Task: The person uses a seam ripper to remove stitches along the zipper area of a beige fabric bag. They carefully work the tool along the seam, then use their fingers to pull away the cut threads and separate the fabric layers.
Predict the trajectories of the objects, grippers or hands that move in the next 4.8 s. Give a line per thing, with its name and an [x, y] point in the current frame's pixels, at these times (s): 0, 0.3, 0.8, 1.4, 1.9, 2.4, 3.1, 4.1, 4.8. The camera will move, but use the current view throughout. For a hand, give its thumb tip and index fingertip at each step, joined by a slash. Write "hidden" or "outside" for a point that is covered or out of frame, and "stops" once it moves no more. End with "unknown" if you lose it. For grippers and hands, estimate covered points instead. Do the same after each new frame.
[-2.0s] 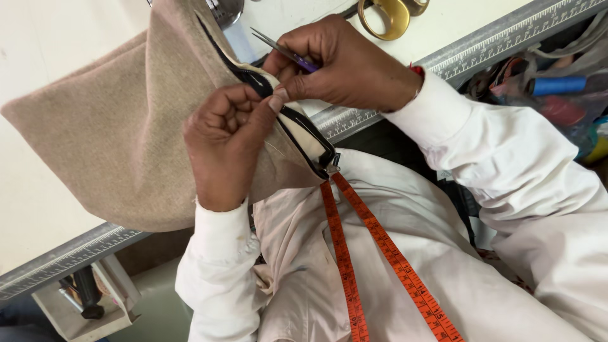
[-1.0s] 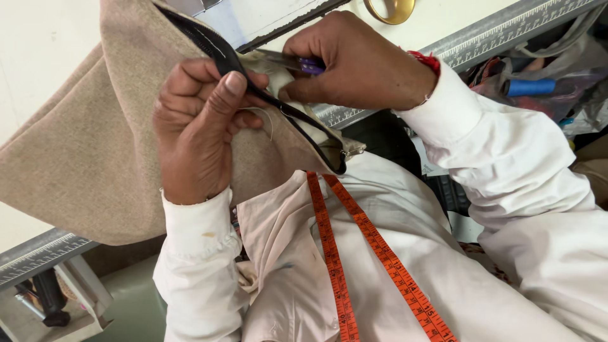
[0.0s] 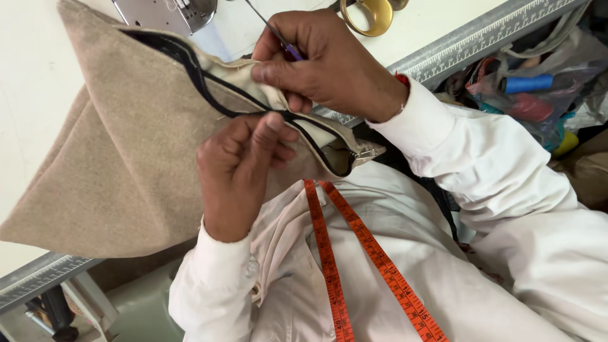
beige zippered fabric bag: [157, 143] [154, 150] [153, 155] [151, 156] [156, 149] [159, 137] [167, 148] [154, 170] [124, 167]
purple-handled thread snips: [285, 45] [247, 68] [308, 105] [294, 106] [284, 77] [280, 53] [287, 45] [298, 76] [282, 123]
left hand: [275, 118]/[286, 129] [269, 124]/[259, 130] [236, 126]/[250, 128] [229, 127]/[248, 119] [232, 88]/[230, 82] [232, 86]/[231, 87] [248, 121]/[232, 103] [232, 147]/[212, 118] [206, 134]/[183, 114]
right hand: [256, 70]/[263, 70] [222, 99]/[234, 92] [285, 129]/[285, 113] [269, 143]/[272, 109] [263, 110]/[269, 107] [257, 83]/[271, 89] [262, 66]/[269, 77] [257, 112]/[253, 93] [258, 145]/[274, 131]

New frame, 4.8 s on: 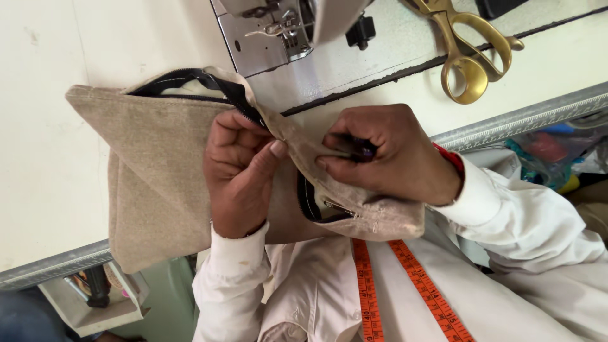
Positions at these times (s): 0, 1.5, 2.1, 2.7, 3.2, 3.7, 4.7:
beige zippered fabric bag: [199, 166] [228, 215] [179, 171] [171, 162] [172, 153] [160, 150] [165, 159]
purple-handled thread snips: [353, 147] [360, 161] [339, 144] [336, 141] [334, 156] [333, 151] [332, 126]
right hand: [326, 164]/[344, 153] [322, 176]/[332, 171] [310, 163]/[315, 156] [303, 161]/[312, 155] [300, 171]/[314, 165] [304, 173]/[315, 167] [311, 158]/[305, 131]

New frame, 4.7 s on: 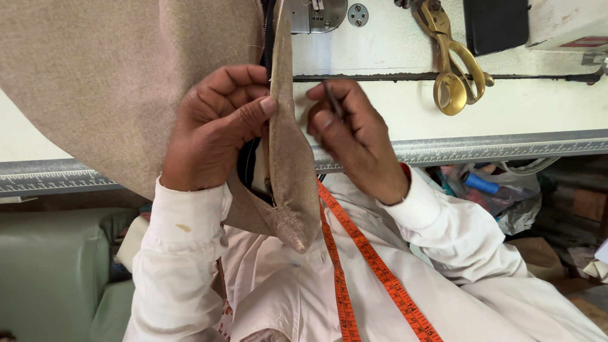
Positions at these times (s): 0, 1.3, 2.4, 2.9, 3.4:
beige zippered fabric bag: [166, 81] [171, 85] [179, 86] stops
purple-handled thread snips: [335, 106] [335, 68] [346, 80] [341, 82] [347, 81]
left hand: [268, 101]/[268, 74] [275, 97]/[237, 104] [281, 109]/[253, 101] [280, 99]/[260, 87] [249, 81]/[245, 70]
right hand: [309, 129]/[309, 105] [302, 65]/[307, 87] [304, 105]/[309, 80] [303, 106]/[306, 66] [312, 95]/[316, 61]

